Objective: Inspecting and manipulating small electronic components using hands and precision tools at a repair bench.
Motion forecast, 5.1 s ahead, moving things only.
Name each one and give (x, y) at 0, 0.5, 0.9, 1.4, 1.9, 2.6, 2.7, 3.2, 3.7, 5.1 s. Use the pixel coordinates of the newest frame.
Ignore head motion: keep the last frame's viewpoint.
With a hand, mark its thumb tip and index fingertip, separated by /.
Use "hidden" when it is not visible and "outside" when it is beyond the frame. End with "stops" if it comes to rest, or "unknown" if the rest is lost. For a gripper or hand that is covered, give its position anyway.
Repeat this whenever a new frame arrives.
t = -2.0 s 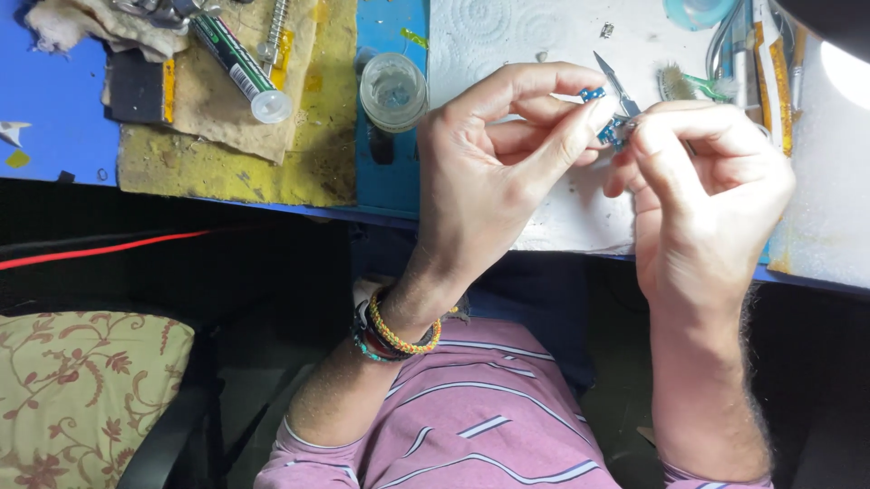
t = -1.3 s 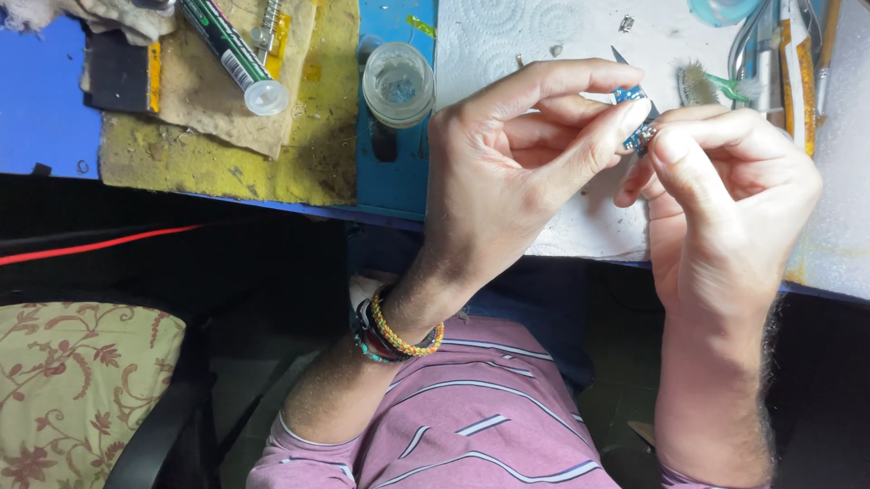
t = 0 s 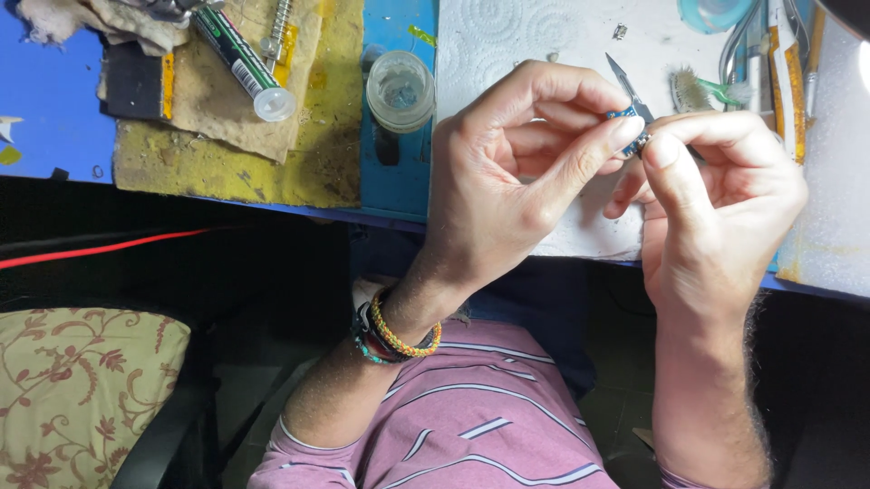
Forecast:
small blue circuit board: (627, 128) (642, 133) (662, 138) (658, 133) (653, 137) (646, 136) (645, 136) (640, 133) (638, 144) (641, 136)
tiny metal charging port connector: (643, 139) (644, 154) (663, 149) (669, 144) (671, 145) (662, 147) (663, 148) (664, 145) (663, 156) (667, 152)
left hand: (624, 134)/(613, 109) (631, 150)/(614, 118) (654, 149)/(628, 127) (654, 153)/(638, 136) (656, 161)/(628, 152) (649, 162)/(626, 152) (647, 163)/(625, 149) (647, 154)/(623, 139) (643, 163)/(624, 146) (645, 156)/(624, 141)
right hand: (650, 134)/(656, 151) (650, 145)/(655, 159) (663, 151)/(673, 161) (668, 137)/(671, 160) (682, 132)/(670, 161) (669, 141)/(673, 157) (671, 141)/(675, 158) (678, 140)/(670, 153) (677, 155)/(677, 162) (684, 144)/(676, 160)

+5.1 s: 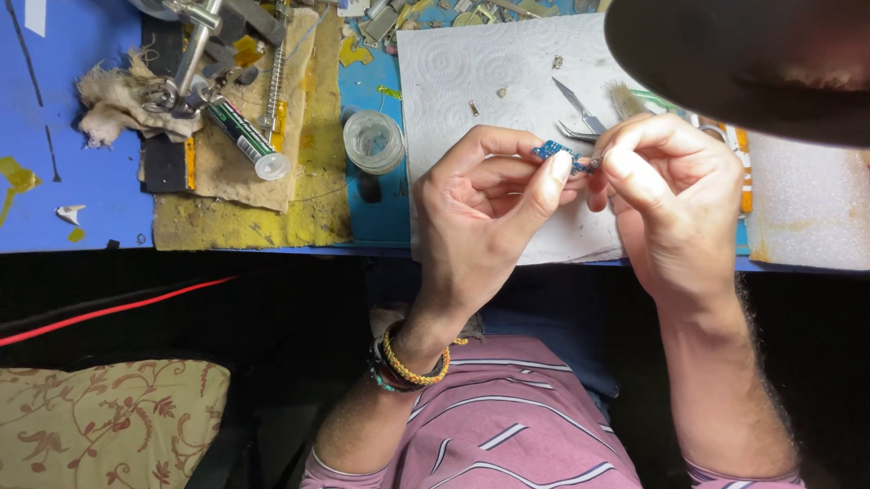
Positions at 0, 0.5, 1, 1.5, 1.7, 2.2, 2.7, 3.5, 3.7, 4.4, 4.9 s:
right hand: (605, 156)/(607, 169) (604, 156)/(609, 168) (597, 161)/(611, 160) (592, 159)/(611, 160) (593, 157)/(614, 156) (590, 149)/(601, 153) (584, 157)/(595, 154) (589, 155)/(599, 163) (592, 155)/(600, 158) (590, 155)/(600, 152) (586, 148)/(596, 152)

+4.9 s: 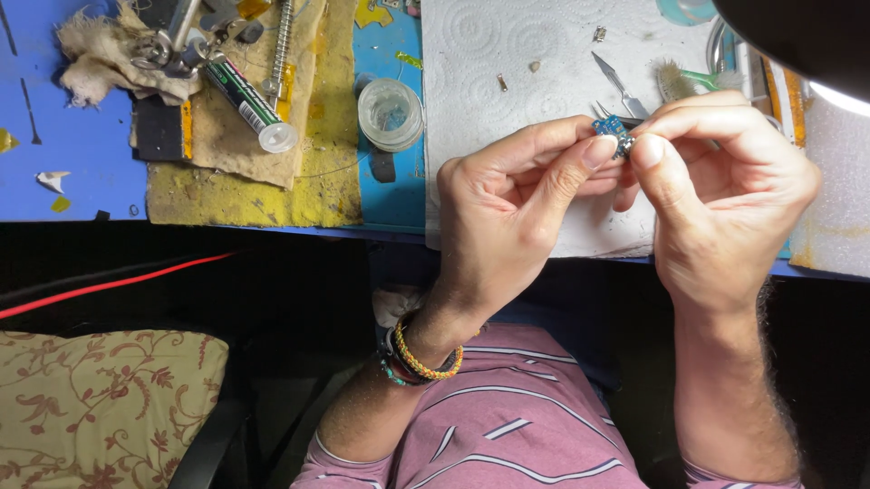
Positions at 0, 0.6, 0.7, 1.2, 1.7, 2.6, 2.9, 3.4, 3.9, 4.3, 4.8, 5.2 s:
small blue circuit board: (613, 132) (606, 136) (602, 134) (604, 130) (603, 150) (570, 172) (569, 170) (569, 174) (572, 180) (572, 182) (575, 190) (570, 196)
tiny metal charging port connector: (628, 141) hidden hidden hidden (632, 168) (612, 179) (608, 174) (609, 175) (612, 182) (611, 185) (613, 195) (606, 201)
left hand: (601, 152)/(602, 137) (617, 163)/(607, 136) (616, 161)/(601, 136) (611, 155)/(602, 133) (615, 180)/(594, 98) (595, 186)/(595, 175) (594, 181)/(596, 167) (593, 180)/(592, 172) (595, 187)/(592, 181) (598, 191)/(594, 187) (601, 201)/(597, 198) (599, 208)/(592, 208)
right hand: (635, 133)/(645, 138) (635, 140)/(646, 136) (652, 140)/(655, 124) (631, 144)/(650, 143) (630, 171)/(648, 164) (630, 183)/(630, 170) (615, 169)/(623, 169) (610, 168)/(626, 170) (613, 179)/(629, 176) (608, 183)/(627, 178) (612, 186)/(627, 186) (600, 192)/(617, 190)

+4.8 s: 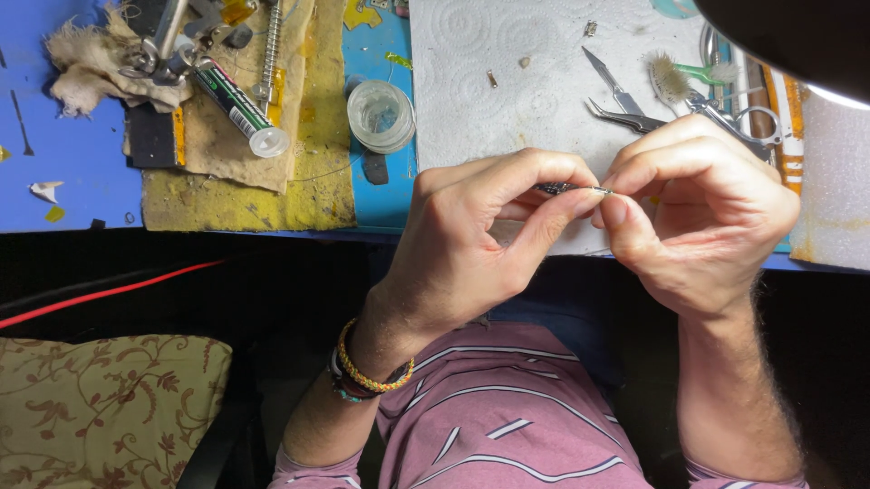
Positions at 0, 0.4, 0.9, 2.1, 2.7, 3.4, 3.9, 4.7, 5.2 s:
small blue circuit board: (565, 187) (561, 194) (555, 189) (564, 174) (589, 196) (602, 206) (602, 204) (596, 205) (565, 192)
tiny metal charging port connector: (605, 192) (599, 198) (594, 191) (596, 178) (621, 193) (621, 201) (618, 198) (619, 201) (595, 193)
left hand: (591, 199)/(587, 195) (589, 206)/(582, 206) (583, 197)/(579, 201) (588, 166)/(588, 100) (618, 194)/(613, 107) (610, 196)/(614, 108) (607, 195)/(604, 105) (605, 195)/(605, 105) (590, 187)/(591, 119)
right hand: (603, 183)/(619, 182) (592, 189)/(610, 186) (591, 183)/(606, 184) (610, 192)/(633, 151) (626, 196)/(626, 177) (626, 204)/(623, 188) (626, 204)/(623, 187) (624, 206)/(628, 181) (606, 189)/(610, 167)

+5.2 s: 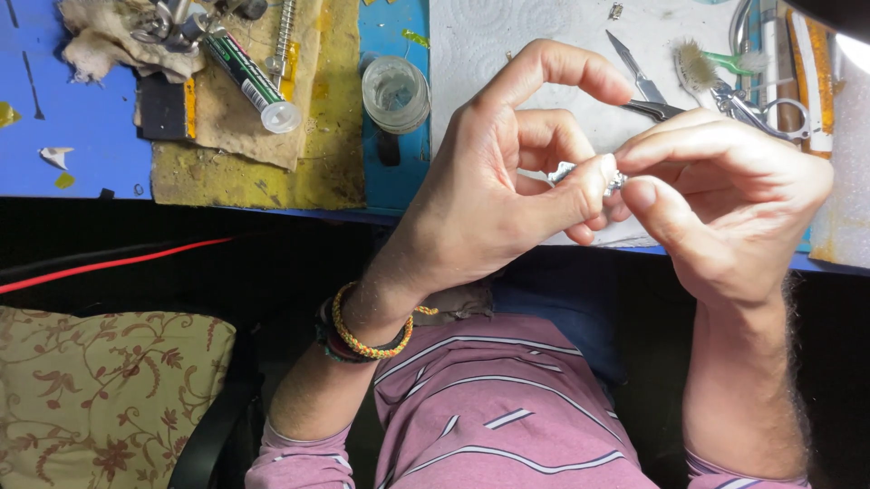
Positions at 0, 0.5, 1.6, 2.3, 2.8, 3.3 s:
small blue circuit board: (586, 177) hidden (563, 175) hidden hidden hidden
tiny metal charging port connector: (617, 178) hidden hidden (629, 132) (586, 159) (581, 147)
left hand: (612, 172)/(617, 100) (621, 156)/(621, 79) (591, 170)/(599, 73) (538, 157)/(553, 146) (593, 155)/(589, 133) (576, 142)/(583, 135)
right hand: (626, 177)/(631, 155) (623, 170)/(630, 162) (606, 171)/(617, 157) (639, 113)/(644, 127) (604, 140)/(603, 150) (600, 141)/(588, 141)

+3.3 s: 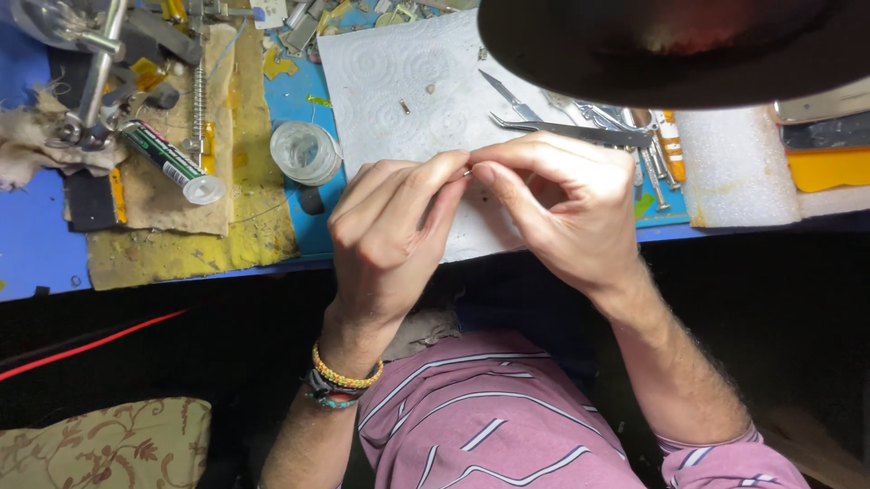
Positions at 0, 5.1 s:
left hand: (459, 168)/(463, 161) (520, 179)/(516, 166)

